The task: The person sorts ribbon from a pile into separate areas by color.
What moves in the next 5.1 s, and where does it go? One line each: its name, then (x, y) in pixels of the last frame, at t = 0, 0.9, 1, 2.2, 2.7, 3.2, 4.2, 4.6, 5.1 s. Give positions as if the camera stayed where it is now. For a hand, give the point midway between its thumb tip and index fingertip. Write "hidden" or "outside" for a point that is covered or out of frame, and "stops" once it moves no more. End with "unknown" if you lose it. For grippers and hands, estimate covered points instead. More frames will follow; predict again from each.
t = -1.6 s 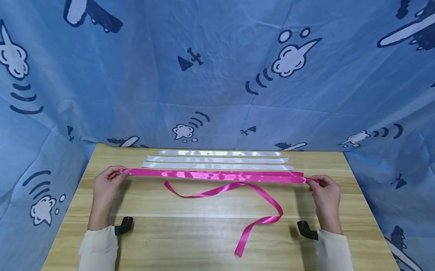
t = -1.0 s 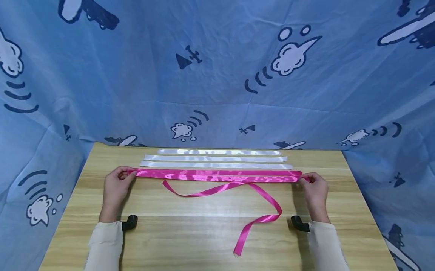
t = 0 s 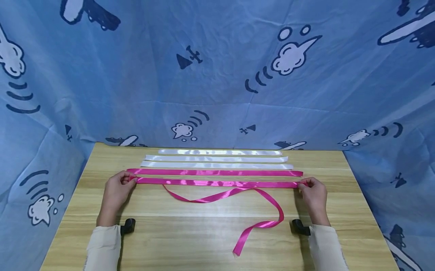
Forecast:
pink satin ribbon: (258, 190) (258, 190) (258, 190) (258, 190) (258, 190) (258, 190) (259, 193) (259, 195) (259, 199)
left hand: (143, 178) (142, 178) (142, 178) (163, 177) (223, 180) (254, 186) (261, 194) (259, 195) (259, 198)
right hand: (307, 184) (308, 183) (308, 183) (312, 189) (299, 195) (289, 197) (279, 201) (281, 203) (283, 203)

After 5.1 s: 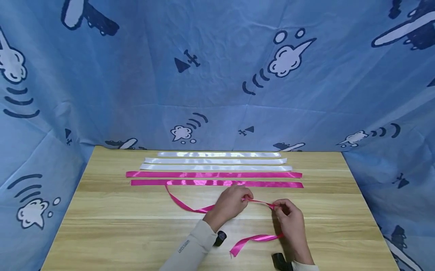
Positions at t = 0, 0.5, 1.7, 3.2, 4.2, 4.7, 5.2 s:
pink satin ribbon: (258, 202) (255, 205) (245, 198) (227, 195) (217, 195) (214, 196) (213, 197)
left hand: (258, 200) (254, 205) (217, 196) (154, 191) (125, 192) (116, 194) (108, 194)
right hand: (282, 205) (284, 204) (296, 197) (311, 193) (320, 193) (327, 193) (331, 193)

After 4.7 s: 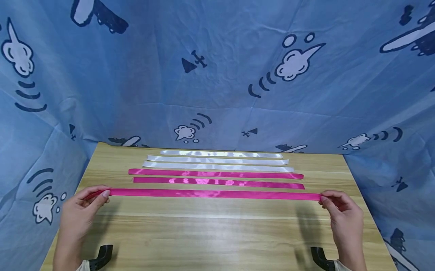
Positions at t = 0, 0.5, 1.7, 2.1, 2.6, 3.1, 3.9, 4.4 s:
left hand: (119, 189) (111, 189) (118, 188) (124, 187) (133, 187) (138, 184) stops
right hand: (328, 194) (333, 195) (329, 193) (324, 193) (319, 193) stops

